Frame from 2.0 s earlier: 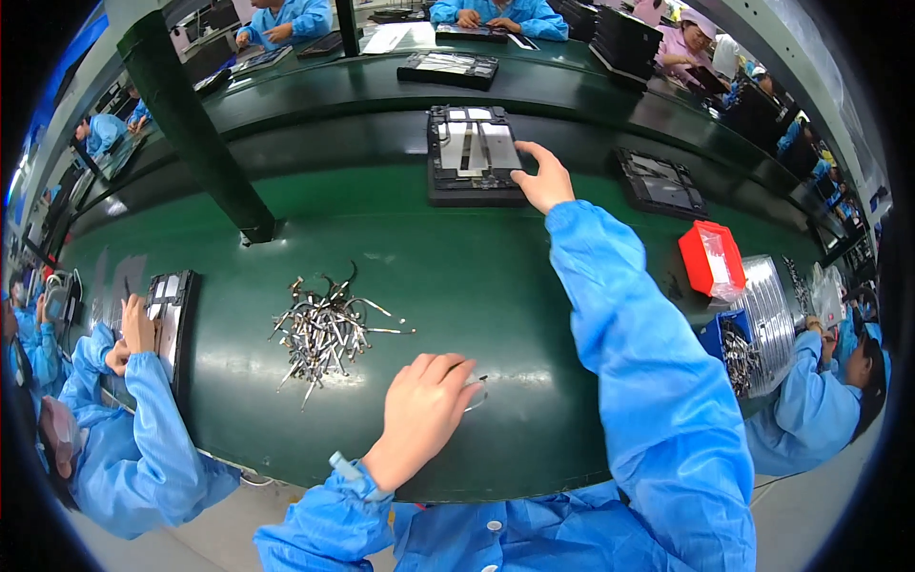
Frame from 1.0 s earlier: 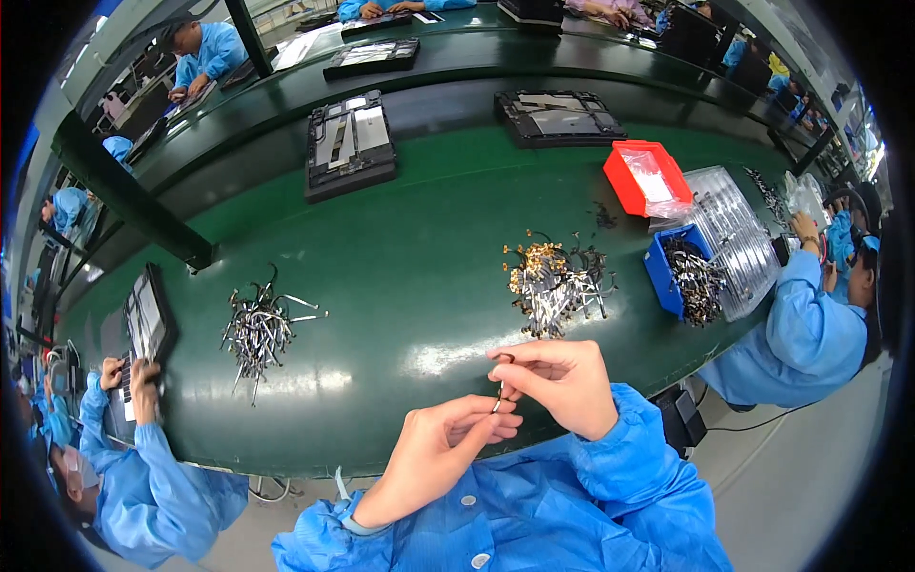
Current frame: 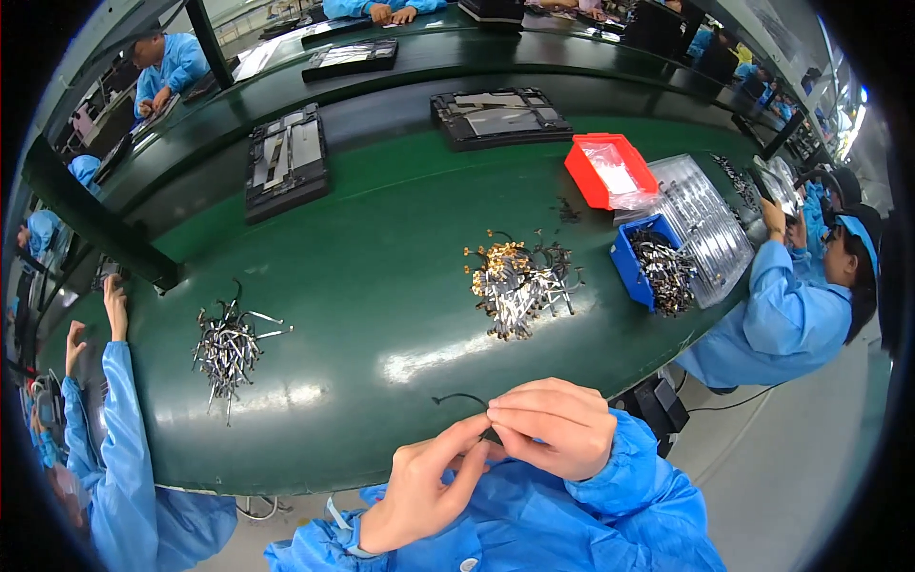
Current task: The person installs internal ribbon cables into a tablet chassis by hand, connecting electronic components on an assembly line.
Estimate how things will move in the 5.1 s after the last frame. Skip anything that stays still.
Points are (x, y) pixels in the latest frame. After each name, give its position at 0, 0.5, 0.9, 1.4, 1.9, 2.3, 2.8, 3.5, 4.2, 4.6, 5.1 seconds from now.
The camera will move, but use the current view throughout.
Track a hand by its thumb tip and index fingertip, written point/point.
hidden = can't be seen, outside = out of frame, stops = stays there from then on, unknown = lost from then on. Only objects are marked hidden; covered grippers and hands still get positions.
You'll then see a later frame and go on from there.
black open tablet chassis: (500, 117) (500, 117) (500, 117) (454, 114) (419, 126) (379, 150) (367, 150) (352, 124) (414, 355) (396, 363) (405, 355)
thin curved black ribbon cable: (475, 400) (417, 317) (421, 317) (432, 319) (438, 314) (438, 311) (316, 189) (307, 278) (309, 390) (344, 413) (393, 449)
left hand: (478, 446)/(489, 412) (411, 344)/(427, 339) (411, 354)/(429, 346) (420, 359)/(438, 351) (424, 352)/(441, 344) (426, 351)/(444, 344) (312, 190)/(323, 183) (288, 176)/(302, 168) (335, 420)/(346, 412) (375, 445)/(384, 440) (406, 470)/(409, 459)
right hand: (500, 429)/(496, 410) (622, 165)/(620, 160) (564, 116)/(566, 106) (511, 123)/(536, 123) (464, 131)/(496, 128) (432, 137)/(442, 124) (419, 130)/(430, 118) (431, 85)/(423, 71) (411, 249)/(380, 229) (452, 430)/(432, 375) (420, 450)/(374, 434)

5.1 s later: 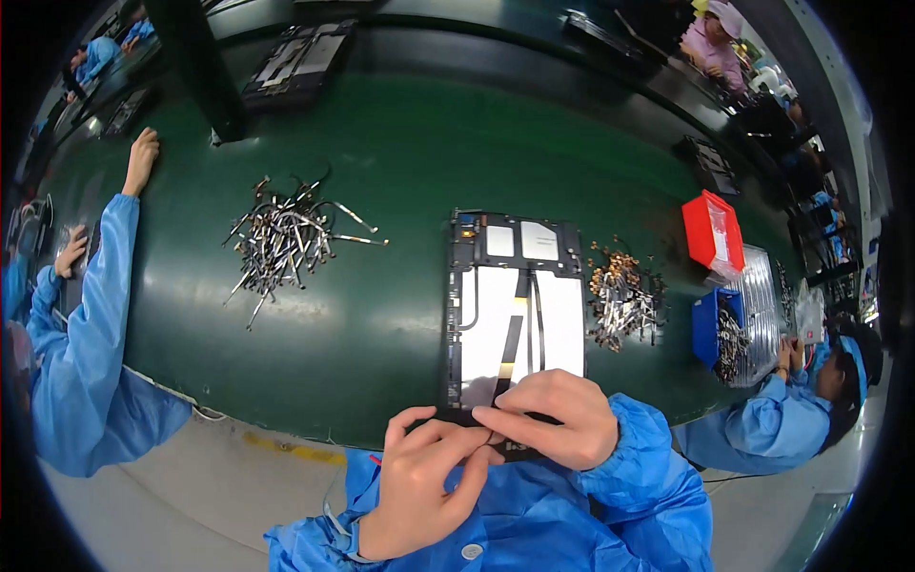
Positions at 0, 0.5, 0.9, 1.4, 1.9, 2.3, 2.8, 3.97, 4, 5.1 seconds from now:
black open tablet chassis: (515, 329) (515, 329) (515, 329) (515, 329) (515, 329) (515, 329) (515, 329) (520, 330) (522, 326) (464, 53)
thin curved black ribbon cable: (479, 426) (469, 325) (468, 321) (468, 324) (477, 303) (476, 300) (477, 297) (478, 301) (478, 301) hidden
left hand: (480, 451)/(490, 440) (438, 390)/(437, 362) (442, 379)/(445, 354) (481, 401)/(488, 376) (484, 393)/(477, 357) (486, 392)/(475, 356) (492, 383)/(474, 364) (462, 431)/(446, 373) (466, 428)/(449, 366) (349, 234)/(344, 226)
right hand: (510, 434)/(480, 406) (485, 330)/(477, 312) (480, 329)/(472, 313) (479, 333)/(474, 314) (487, 312)/(479, 296) (481, 294)/(479, 281) (479, 291)/(478, 276) (589, 403)/(620, 350) (597, 400)/(631, 345) (535, 81)/(530, 67)

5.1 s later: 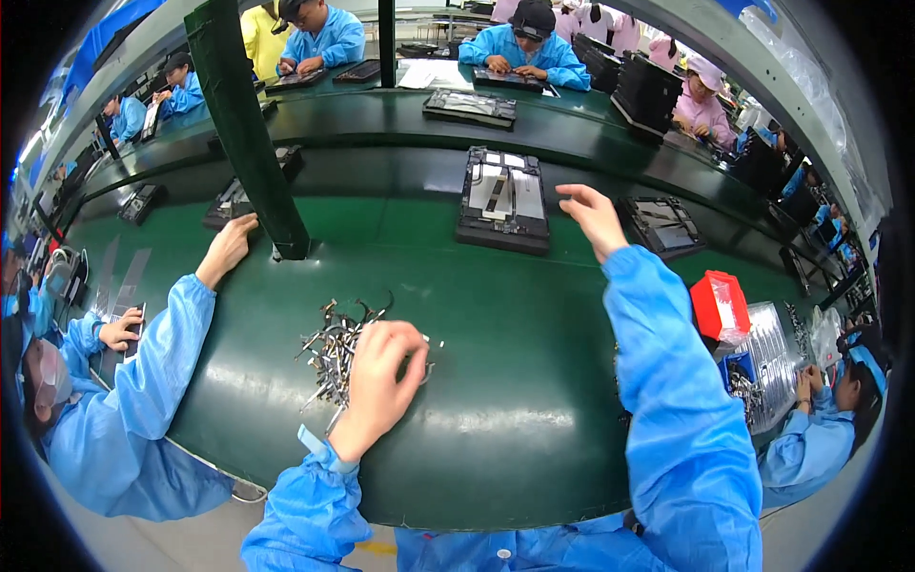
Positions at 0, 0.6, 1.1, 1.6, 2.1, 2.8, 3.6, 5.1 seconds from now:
black open tablet chassis: (663, 226) (663, 226) (663, 226) (663, 226) (663, 226) (663, 226) (663, 226) (570, 421)
thin curved black ribbon cable: (426, 357) (509, 375) (597, 440) (603, 485) (598, 458) (556, 350) (462, 338) (491, 446)
left hand: (421, 355)/(419, 349) (509, 392)/(522, 379) (580, 477)/(587, 465) (596, 496)/(601, 490) (576, 493)/(585, 470) (538, 382)/(546, 372) (459, 368)/(467, 363) (493, 491)/(497, 478)
right hand: (560, 206)/(554, 192) (541, 427)/(543, 384) (608, 434)/(600, 410) (612, 489)/(613, 468) (610, 472)/(613, 461) (706, 369)/(702, 367) (665, 238)/(667, 223) (558, 338)/(557, 316)

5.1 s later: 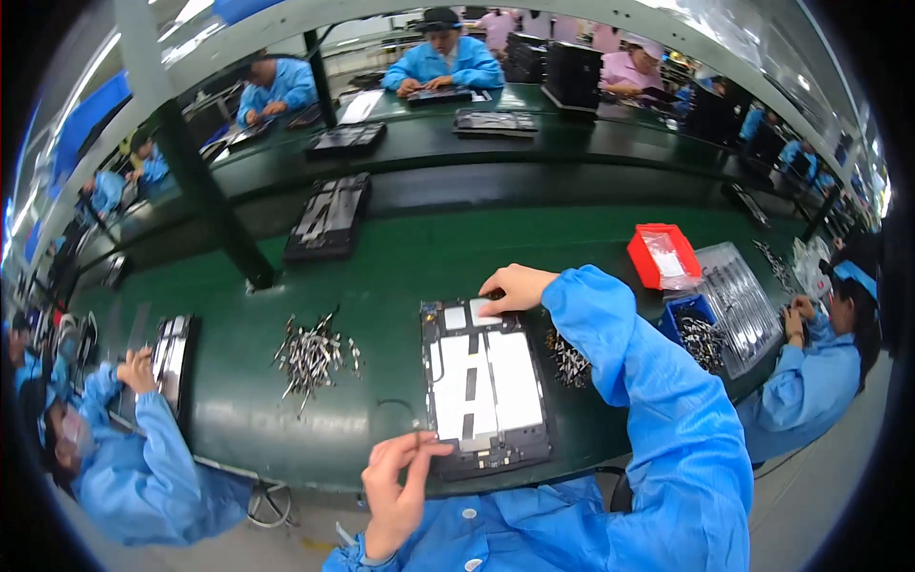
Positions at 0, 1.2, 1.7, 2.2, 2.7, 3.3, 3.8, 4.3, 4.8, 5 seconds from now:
thin curved black ribbon cable: (409, 410) (441, 393) (436, 392) (434, 391) (439, 386) stops
left hand: (417, 451)/(422, 440) (434, 463)/(412, 434) (427, 427)/(424, 405) (437, 441)/(440, 435) (453, 416)/(446, 413) (453, 416)/(446, 416) (449, 414)/(445, 416) (454, 415)/(450, 414) (420, 444)/(416, 428) (429, 433)/(425, 416)
right hand: (479, 316)/(481, 298) (449, 382)/(436, 371) (445, 387)/(434, 370) (443, 388)/(432, 371) (448, 382)/(442, 370) (443, 371)/(439, 360) (444, 366)/(438, 349) (461, 391)/(448, 366) (542, 386)/(530, 362) (543, 387)/(528, 371)

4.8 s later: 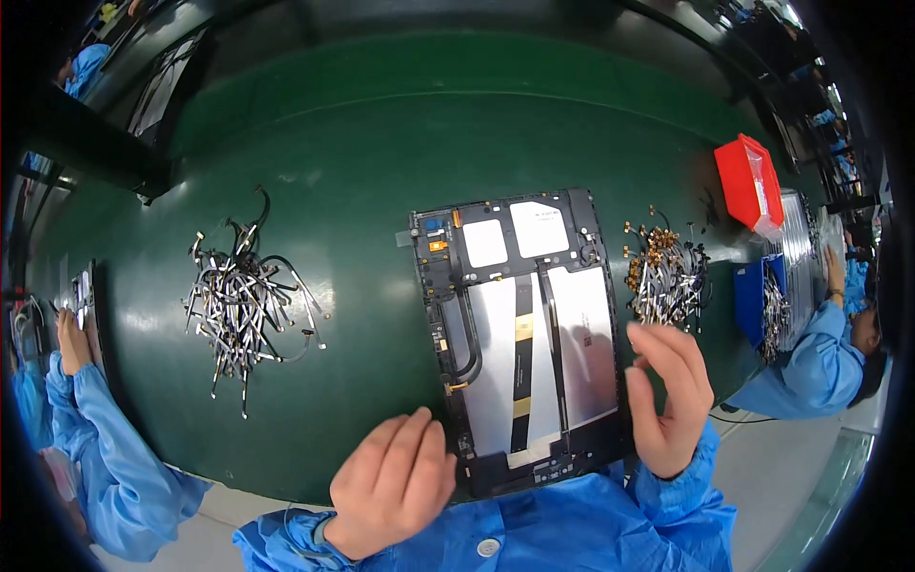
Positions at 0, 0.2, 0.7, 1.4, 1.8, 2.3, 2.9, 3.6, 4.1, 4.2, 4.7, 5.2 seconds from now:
thin curved black ribbon cable: (473, 355) (473, 355) (469, 337) (468, 330) (462, 330) (465, 330) (465, 331) (467, 354) (466, 359) (467, 357) (470, 357) (477, 357)
left hand: (440, 451)/(432, 427) (454, 439)/(447, 411) (482, 404)/(478, 394) (487, 411)/(481, 408) (477, 415)/(476, 408) (499, 429)/(483, 402) (489, 407)/(481, 405) (467, 471)/(442, 425) (458, 427)/(439, 399) (456, 420)/(440, 394) (446, 438)/(426, 391) (437, 413)/(440, 373)
right hand: (634, 371)/(630, 337) (633, 372)/(623, 350) (474, 305)/(469, 275) (475, 303)/(475, 289) (464, 307)/(469, 286) (467, 307)/(472, 289) (511, 342)/(495, 305) (530, 359)/(500, 320) (494, 403)/(468, 379) (493, 406)/(466, 380) (504, 403)/(483, 378) (655, 417)/(651, 392)

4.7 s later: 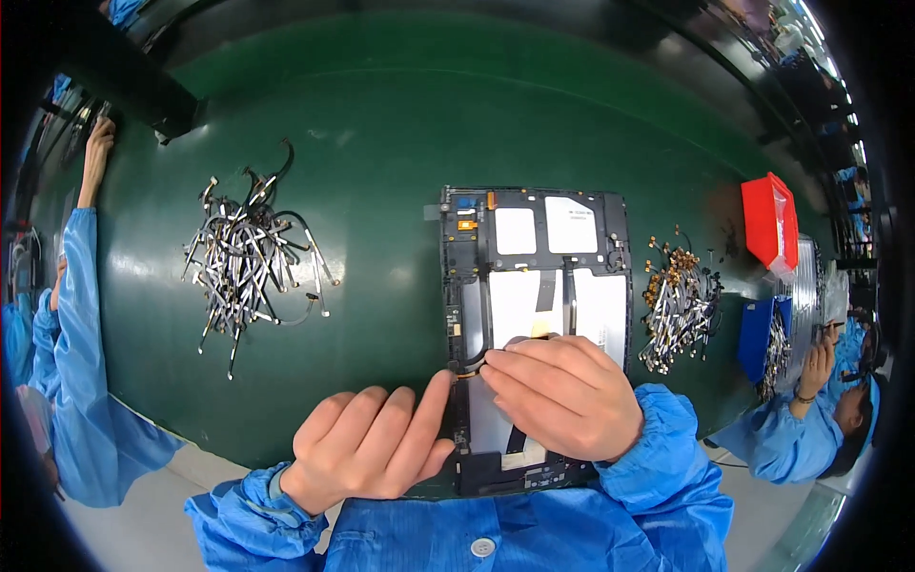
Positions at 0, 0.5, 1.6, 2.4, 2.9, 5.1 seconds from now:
black open tablet chassis: (536, 336) (536, 336) (501, 16) outside stops
left hand: (447, 431)/(432, 378) (439, 403)/(449, 362) (422, 297)/(437, 254) (374, 44)/(428, 31) (438, 45)/(463, 38) (601, 328)/(588, 317)
right hand: (510, 402)/(494, 373) (651, 438)/(652, 412) (572, 34)/(595, 16) (412, 427)/(390, 421) (430, 278)/(456, 258) (464, 480)/(439, 484)

